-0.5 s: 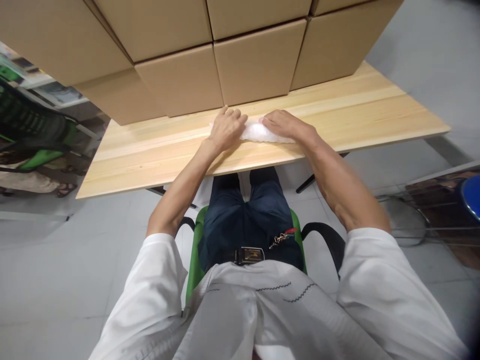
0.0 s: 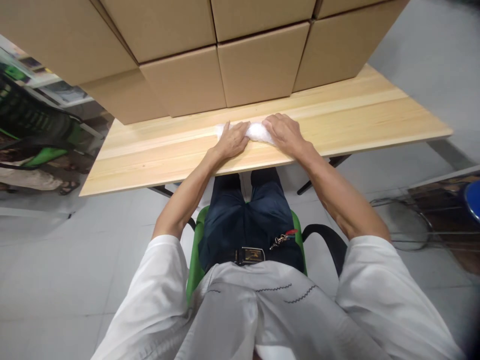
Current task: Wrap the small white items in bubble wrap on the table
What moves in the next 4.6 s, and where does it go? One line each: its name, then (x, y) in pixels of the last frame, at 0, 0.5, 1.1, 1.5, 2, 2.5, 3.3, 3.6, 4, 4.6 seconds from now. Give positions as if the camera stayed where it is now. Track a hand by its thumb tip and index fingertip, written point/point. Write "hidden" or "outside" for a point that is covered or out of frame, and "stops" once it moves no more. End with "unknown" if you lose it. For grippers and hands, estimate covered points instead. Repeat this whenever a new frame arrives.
white bubble wrap bundle: (257, 132) (249, 133) (242, 129) (238, 129) (238, 125) (237, 132) (235, 141) stops
left hand: (245, 138)/(250, 125) (239, 135)/(244, 124) (245, 121)/(241, 122) (238, 123)/(237, 120) (239, 118)/(241, 117) (222, 121)/(221, 114) (242, 131)/(237, 119) (244, 135)/(237, 119) (238, 135)/(237, 118) (244, 128)/(235, 110)
right hand: (261, 124)/(261, 128) (250, 123)/(252, 130) (244, 107)/(242, 112) (233, 116)/(234, 109) (230, 115)/(233, 106) unknown

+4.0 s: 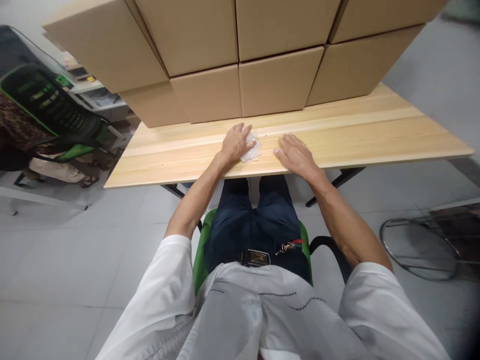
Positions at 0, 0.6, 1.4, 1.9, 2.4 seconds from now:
left hand: (252, 142)/(251, 126) (257, 136)/(250, 119) (204, 119)/(212, 133) (189, 118)/(206, 140) (189, 122)/(205, 140)
right hand: (275, 150)/(275, 142) (278, 149)/(275, 148) (280, 149)/(277, 146) (281, 150)/(277, 152) (282, 150)/(277, 153)

